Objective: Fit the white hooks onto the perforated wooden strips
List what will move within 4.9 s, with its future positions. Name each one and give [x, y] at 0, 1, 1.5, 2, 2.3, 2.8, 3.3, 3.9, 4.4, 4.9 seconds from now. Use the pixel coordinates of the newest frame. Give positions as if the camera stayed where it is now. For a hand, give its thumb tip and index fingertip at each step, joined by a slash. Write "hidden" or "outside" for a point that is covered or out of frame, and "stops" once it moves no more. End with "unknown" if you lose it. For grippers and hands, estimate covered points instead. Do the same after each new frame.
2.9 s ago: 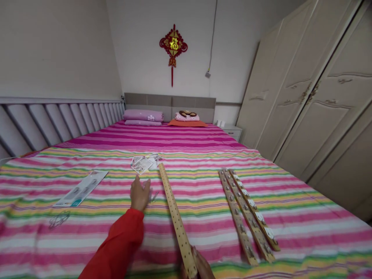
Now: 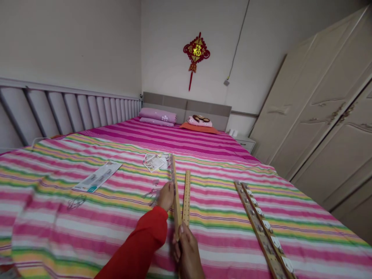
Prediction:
perforated wooden strip: [176, 198] [176, 212] [188, 212] [202, 212] [197, 212] [195, 208] stops
perforated wooden strip: [255, 225] [255, 225] [255, 225] [255, 225] [255, 225] [255, 225] [258, 227] [249, 226] [195, 194] [183, 195]
left hand: [173, 183]/[175, 188] [164, 175]/[167, 181] unknown

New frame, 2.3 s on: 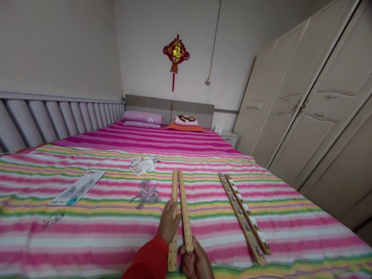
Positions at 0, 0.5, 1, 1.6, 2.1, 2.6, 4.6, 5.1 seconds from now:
perforated wooden strip: [238, 213] [238, 213] [238, 212] [230, 212] [182, 191] [170, 194] [171, 204] [169, 211]
left hand: [179, 212]/[178, 201] [187, 215]/[181, 202] [186, 214]/[181, 201] [185, 212]/[180, 202] [192, 213]/[183, 201] [168, 192]/[171, 193] [152, 169]/[154, 175] [149, 166]/[152, 172]
right hand: [195, 235]/[185, 246] [209, 244]/[197, 242] [269, 253]/[261, 257] [250, 249]/[243, 248] [191, 224]/[189, 221] [175, 220]/[176, 222] unknown

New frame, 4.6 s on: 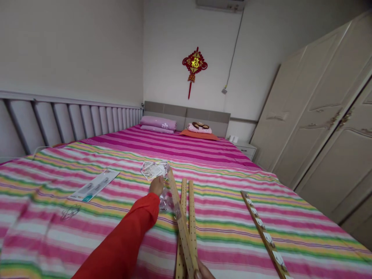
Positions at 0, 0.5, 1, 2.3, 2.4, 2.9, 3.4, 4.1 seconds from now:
perforated wooden strip: [179, 215] [176, 222] [185, 214] [205, 228] [206, 228] [205, 224] stops
perforated wooden strip: [262, 231] [262, 231] [262, 231] [262, 231] [262, 231] [267, 237] [262, 238] [182, 198]
bunch of white hooks: [263, 229] [263, 229] [263, 229] [263, 229] [263, 229] [269, 235] [263, 235] [181, 198]
left hand: [163, 175]/[164, 182] [161, 171]/[163, 178] [175, 183]/[175, 182] [181, 222]/[180, 215] [178, 219]/[177, 211] [165, 226]/[164, 212] [161, 227]/[162, 217] [194, 225]/[187, 211]

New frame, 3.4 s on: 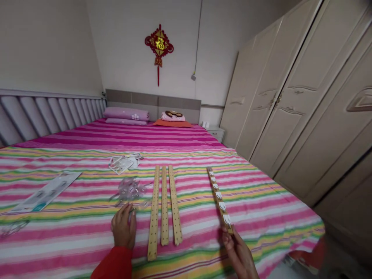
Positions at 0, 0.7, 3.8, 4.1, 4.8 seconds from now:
perforated wooden strip: [219, 198] [151, 184] hidden [189, 208] [184, 198]
bunch of white hooks: [219, 195] [151, 184] [141, 182] [145, 188] [144, 192]
left hand: [133, 212]/[133, 204] [160, 201]/[156, 193] [145, 178]/[141, 180] [147, 185]/[143, 179] [142, 228]/[143, 224]
right hand: [229, 225]/[229, 225] [158, 211]/[154, 214] unknown

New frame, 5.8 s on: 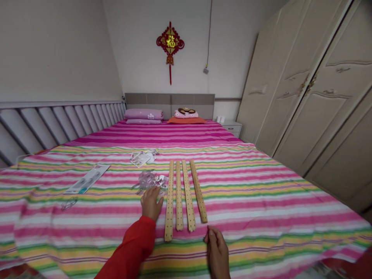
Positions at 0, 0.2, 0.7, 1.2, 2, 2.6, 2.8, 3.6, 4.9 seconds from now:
small white hook: hidden hidden hidden hidden hidden hidden hidden [159, 185] [157, 199]
left hand: [160, 196]/[161, 188] [155, 203]/[156, 197] [151, 213]/[154, 209] [152, 215]/[155, 209] [151, 215]/[154, 209] [152, 214]/[154, 210] [152, 204]/[154, 201] [154, 187]/[157, 186] [158, 200]/[156, 199]

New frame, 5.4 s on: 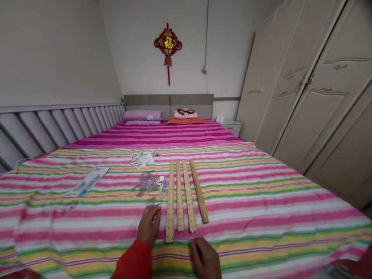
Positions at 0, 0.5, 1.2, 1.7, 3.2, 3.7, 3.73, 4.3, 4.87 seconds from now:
small white hook: [154, 219] [158, 206] [158, 206] [158, 206] [189, 219] [207, 224] [208, 224] [212, 222] [209, 218]
left hand: [159, 212]/[162, 209] [166, 229]/[166, 226] [121, 230]/[152, 243] [156, 213]/[156, 229] [188, 219]/[184, 216] [203, 225]/[201, 221] [204, 225]/[202, 222] [212, 231]/[207, 230] [203, 229]/[206, 228]
right hand: [192, 243]/[193, 252] [198, 253]/[198, 265] [254, 230]/[236, 255] [214, 211]/[221, 228] [201, 226]/[201, 219] [208, 225]/[206, 223] [208, 225]/[207, 223] [212, 215]/[212, 214] [207, 211]/[207, 212]

